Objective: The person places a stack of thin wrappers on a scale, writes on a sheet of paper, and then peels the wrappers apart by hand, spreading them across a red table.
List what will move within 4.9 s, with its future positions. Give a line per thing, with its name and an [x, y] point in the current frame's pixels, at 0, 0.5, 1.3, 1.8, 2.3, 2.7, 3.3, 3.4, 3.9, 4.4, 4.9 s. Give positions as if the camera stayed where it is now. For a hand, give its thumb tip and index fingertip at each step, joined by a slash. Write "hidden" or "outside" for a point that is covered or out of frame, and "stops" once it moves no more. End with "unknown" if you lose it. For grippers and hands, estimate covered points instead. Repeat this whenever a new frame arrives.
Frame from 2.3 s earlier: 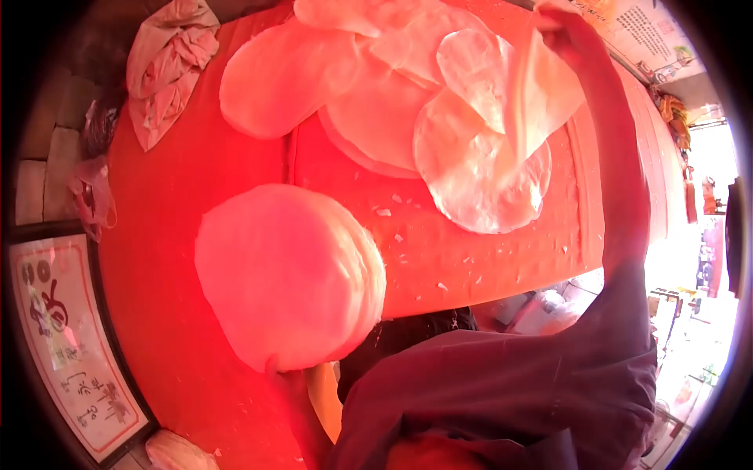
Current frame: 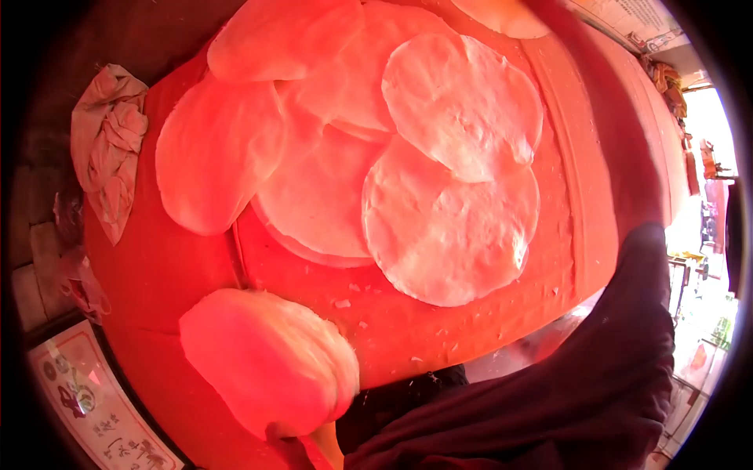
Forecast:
stack of thin round wrappers: hidden [270, 358] [261, 382] [274, 377] [274, 368] [277, 380] [274, 357] [274, 348] [274, 358] [270, 385] [262, 412]
thin round wrapper: hidden [264, 360] [252, 386] [238, 381] [423, 264] [383, 333] stops
thin round wrapper: hidden hidden hidden hidden [269, 362] [274, 396] [452, 302] [507, 261] [498, 296] stops
thin round wrapper: hidden hidden hidden hidden hidden hidden [268, 361] [268, 352] [269, 357] [271, 375] [262, 399]

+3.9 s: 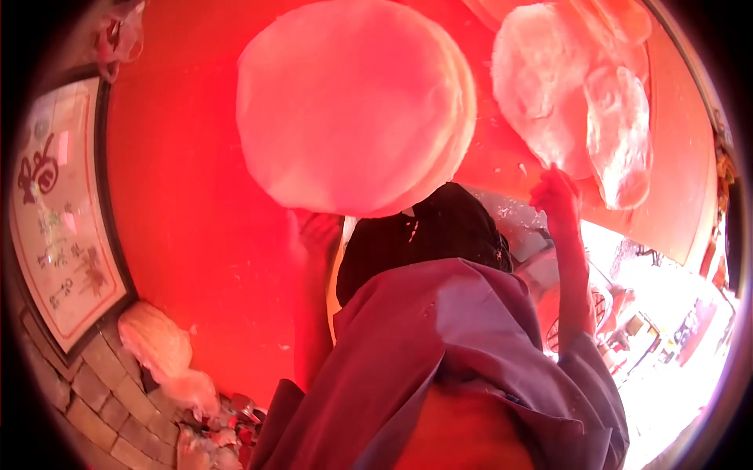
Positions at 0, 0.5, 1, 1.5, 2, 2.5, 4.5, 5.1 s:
stack of thin round wrappers: [355, 106] [347, 120] [332, 132] [331, 131] [346, 108] [301, 141] [309, 140] [262, 165]
thin round wrapper: [349, 103] [352, 114] [343, 117] [342, 117] [345, 97] outside [479, 4] [479, 4]
thin round wrapper: hidden hidden hidden hidden hidden [304, 146] outside outside
thin round wrapper: hidden hidden hidden hidden hidden hidden [309, 138] [264, 146]
left hand: [287, 213]/[313, 209] [329, 196]/[350, 180] [318, 200]/[320, 176] [317, 194]/[309, 174] [321, 200]/[315, 180] [282, 236]/[273, 200] [278, 230]/[281, 216] [246, 225]/[237, 203]
right hand: [554, 171]/[542, 178] [386, 189]/[386, 176] [375, 178]/[367, 161] [360, 152]/[357, 148] [355, 129]/[360, 128] [567, 2]/[567, 2] unknown

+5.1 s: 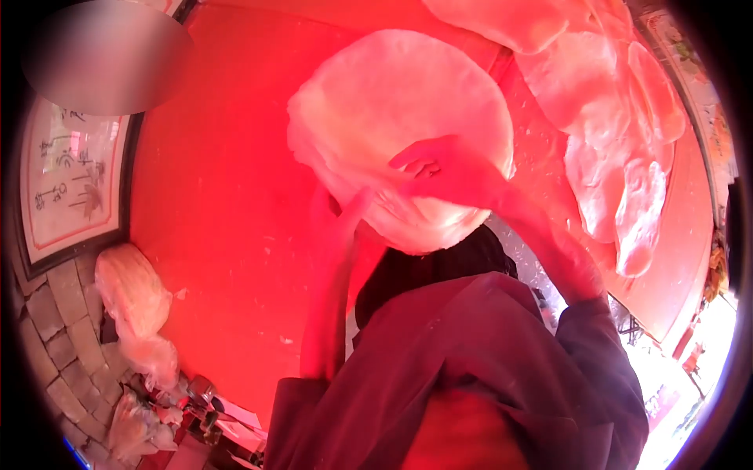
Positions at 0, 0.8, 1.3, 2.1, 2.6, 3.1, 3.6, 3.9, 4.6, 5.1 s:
stack of thin round wrappers: [402, 139] [394, 143] [394, 142] [399, 142] [397, 143] [430, 123] [410, 144] [402, 142] [360, 162] [365, 177]
thin round wrapper: [402, 123] [394, 130] [393, 131] [652, 51] hidden outside hidden hidden hidden hidden
thin round wrapper: hidden hidden hidden [396, 142] [393, 144] [420, 122] [409, 129] [406, 126] [562, 131] [538, 143]
left hand: [361, 190]/[349, 165] [356, 194]/[344, 171] [346, 207]/[344, 187] [337, 219]/[339, 204] [336, 218]/[334, 197] [368, 217]/[355, 169] [350, 185]/[354, 176] [344, 205]/[353, 196] [279, 231]/[282, 213] [325, 233]/[306, 198]
right hand: [406, 187]/[398, 170] [390, 182]/[390, 174] [374, 202]/[376, 193] [669, 43]/[654, 30] outside [399, 203]/[387, 173] [400, 194]/[401, 185] [399, 172]/[405, 172] [609, 197]/[605, 197] [348, 235]/[348, 204]

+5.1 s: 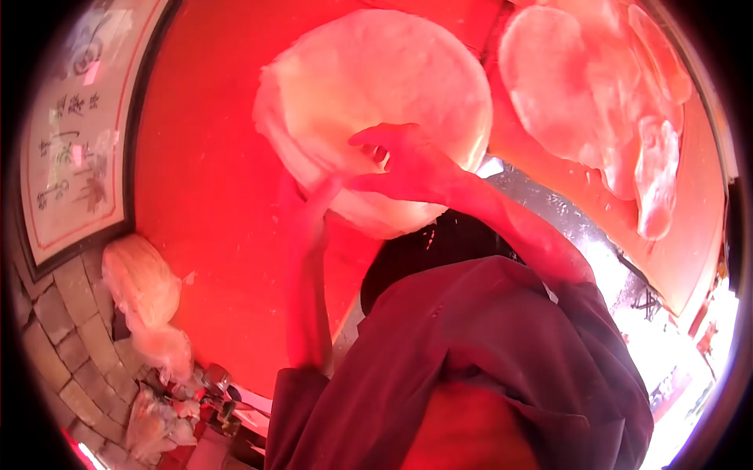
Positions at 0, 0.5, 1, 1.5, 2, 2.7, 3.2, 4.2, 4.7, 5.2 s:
stack of thin round wrappers: [374, 120] [364, 127] [363, 129] [363, 129] [362, 130] [365, 132] [365, 133] [380, 121] [376, 124] [372, 124]
thin round wrapper: [374, 112] [356, 121] [354, 125] [357, 126] [353, 129] [360, 128] [358, 129] [628, 166] [643, 163] [634, 166]
left hand: [333, 180]/[312, 147] [323, 175]/[306, 153] [320, 171]/[304, 152] [324, 172]/[304, 152] [321, 171]/[304, 153] [321, 178]/[302, 158] [321, 171]/[304, 156] [309, 190]/[320, 180] [298, 192]/[312, 180] [292, 194]/[306, 182]
right hand: [359, 176]/[358, 146] [356, 159]/[362, 159] [350, 155]/[357, 158] [310, 138]/[318, 124] [309, 147]/[314, 126] [335, 115]/[340, 122] [326, 138]/[332, 142] [619, 236]/[607, 238] [595, 184]/[602, 176] [607, 213]/[619, 200]

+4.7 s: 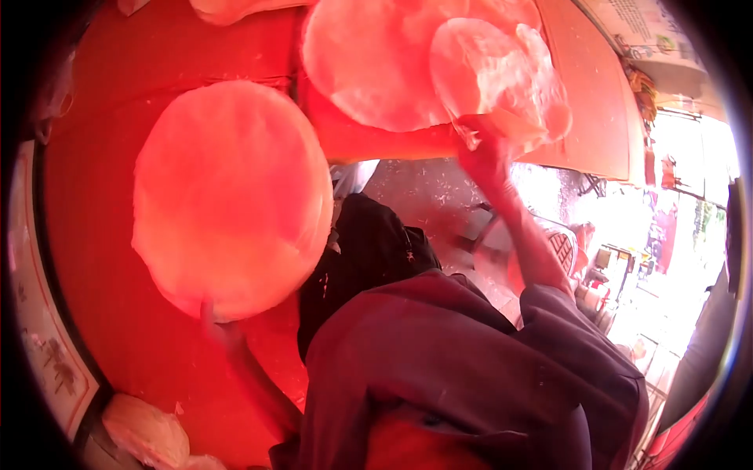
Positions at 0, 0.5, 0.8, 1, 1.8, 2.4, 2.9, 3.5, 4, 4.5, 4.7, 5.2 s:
stack of thin round wrappers: [232, 200] [232, 199] [233, 199] [231, 199] [209, 224] [228, 200] [221, 204] [210, 209] [205, 224] [213, 216] [218, 208] [224, 221]
thin round wrapper: [497, 85] [496, 88] [498, 87] [481, 83] [470, 94] stops
thin round wrapper: [229, 200] [229, 199] [230, 199] [230, 200] [208, 211] [204, 174] [246, 86] [296, 19] stops
thin round wrapper: hidden hidden hidden hidden hidden hidden hidden [212, 206] [202, 212] [206, 205] [192, 179] [199, 51]
left hand: [202, 300]/[208, 281] [201, 301]/[206, 283] [205, 305]/[211, 285] [205, 306]/[208, 285] [201, 288]/[182, 270] [214, 295]/[209, 279] unknown
right hand: [458, 135]/[461, 122] [495, 147]/[499, 128] [496, 146]/[495, 142] [478, 157]/[483, 153] [216, 261]/[218, 256] [197, 202]/[201, 200] unknown

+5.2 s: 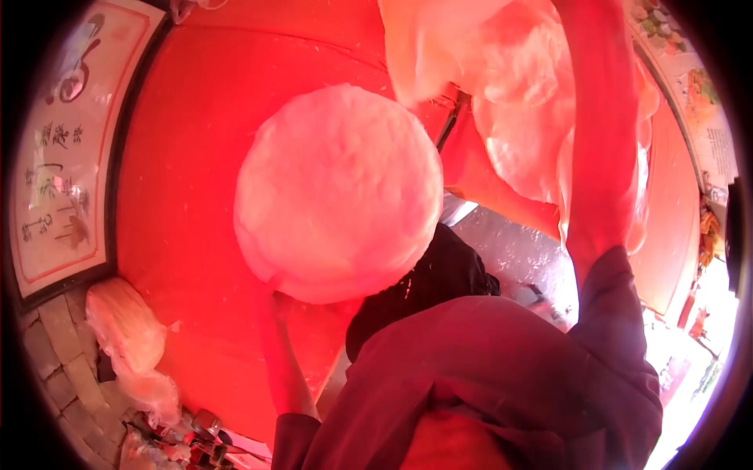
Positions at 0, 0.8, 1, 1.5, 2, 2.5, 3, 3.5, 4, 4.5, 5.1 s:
stack of thin round wrappers: [339, 193] [327, 209] [326, 208] [343, 197] [327, 208] [318, 226] [304, 236] [303, 234] [302, 232] [282, 253] [304, 235]
thin round wrapper: [429, 47] [432, 64] [432, 64] [432, 64] [432, 64] [432, 64] [432, 64] [432, 64] [432, 64] [432, 64] hidden
thin round wrapper: [338, 192] [339, 179] [343, 183] [346, 172] [494, 110] [480, 116] [480, 116] [480, 116] [480, 116] [480, 116] hidden
thin round wrapper: hidden hidden hidden hidden [325, 206] [321, 216] [379, 85] [561, 85] stops
thin round wrapper: hidden hidden hidden hidden hidden hidden [304, 236] [303, 234] [302, 229] [282, 239] [307, 120]
left hand: [279, 276]/[269, 253] [304, 274]/[292, 249] [302, 275]/[287, 247] [298, 265]/[284, 246] [273, 283]/[266, 260] [283, 293]/[265, 265] [242, 297]/[235, 277] [239, 307]/[242, 289] [257, 306]/[247, 279] [259, 306]/[241, 278] [257, 305]/[250, 285]
right hand: outside [325, 243]/[321, 221] [334, 243]/[329, 231] [316, 225]/[319, 219] [576, 124]/[587, 115] [310, 281]/[305, 256] [461, 65]/[443, 56] [600, 155]/[602, 155] [297, 319]/[274, 271] [288, 276]/[292, 274] [330, 29]/[314, 41]

